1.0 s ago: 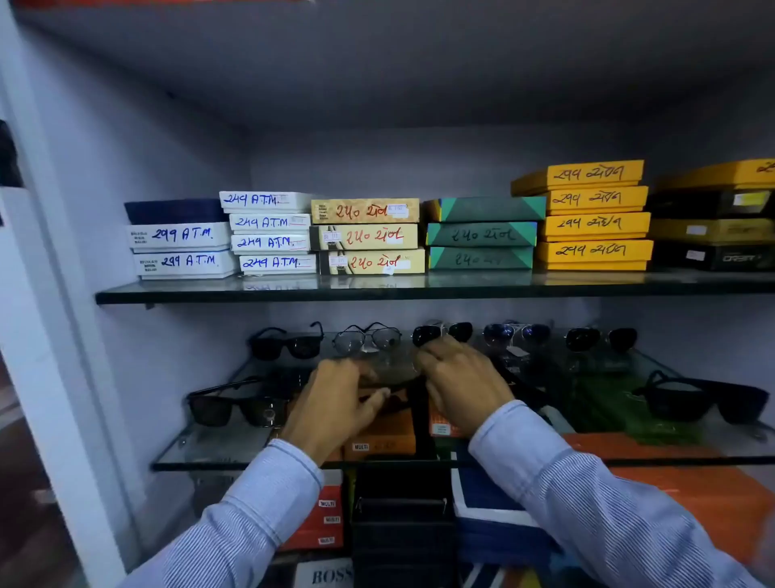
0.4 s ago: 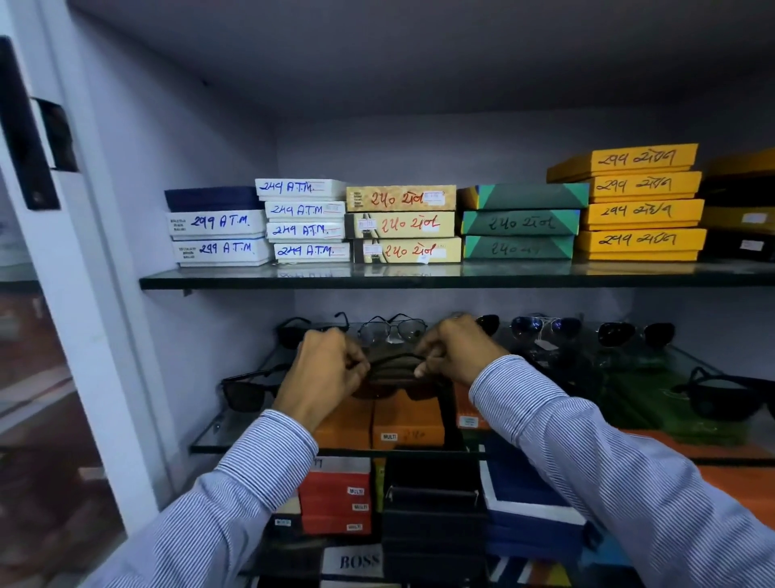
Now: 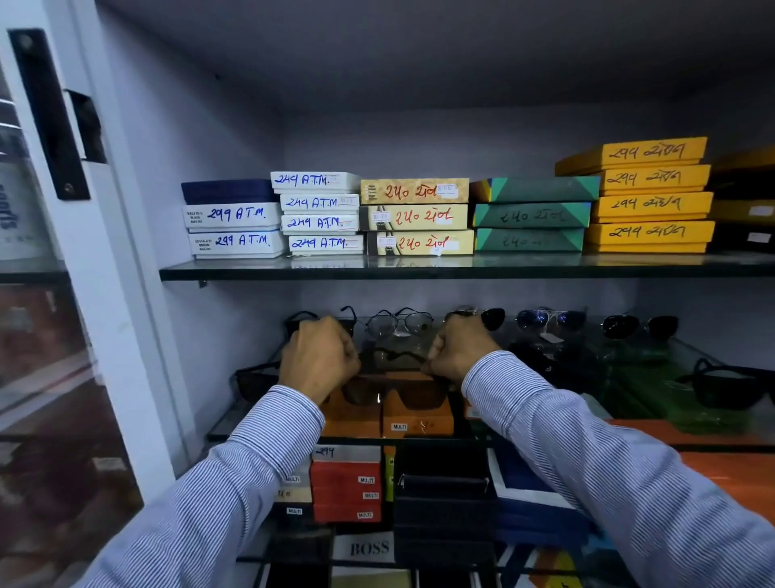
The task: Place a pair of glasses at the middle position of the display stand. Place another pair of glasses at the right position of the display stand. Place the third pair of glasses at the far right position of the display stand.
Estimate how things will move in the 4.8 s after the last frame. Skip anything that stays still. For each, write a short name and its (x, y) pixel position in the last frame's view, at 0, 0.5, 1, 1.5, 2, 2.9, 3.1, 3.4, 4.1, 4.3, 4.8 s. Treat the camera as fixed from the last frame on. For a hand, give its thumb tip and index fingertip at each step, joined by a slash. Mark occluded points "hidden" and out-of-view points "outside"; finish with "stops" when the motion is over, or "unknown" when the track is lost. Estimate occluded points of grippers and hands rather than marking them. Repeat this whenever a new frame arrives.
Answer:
dark-framed tinted sunglasses: hidden hidden (495, 370) (485, 355) (503, 362) (490, 391) (490, 391) (490, 391) (490, 391) hidden hidden
black sunglasses: (555, 363) (555, 363) hidden hidden hidden hidden hidden (545, 337) (604, 350) (602, 366) (596, 392)
left hand: (351, 359)/(355, 357) (358, 359)/(349, 351) (379, 347)/(368, 344) (474, 337)/(461, 329) (485, 343)/(465, 346) (474, 352)/(447, 337) (493, 342)/(468, 333) (529, 320)/(521, 315) (607, 336)/(588, 334) (582, 338)/(564, 334) (574, 365)/(550, 347)
right hand: (425, 368)/(431, 363) (432, 363)/(439, 357) (482, 342)/(499, 337) (519, 365)/(517, 354) (556, 341)/(558, 337) (551, 345)/(564, 340) (557, 364)/(573, 368) (589, 349)/(590, 349) (658, 329)/(650, 331) (664, 336)/(662, 325) (655, 355)/(649, 354)

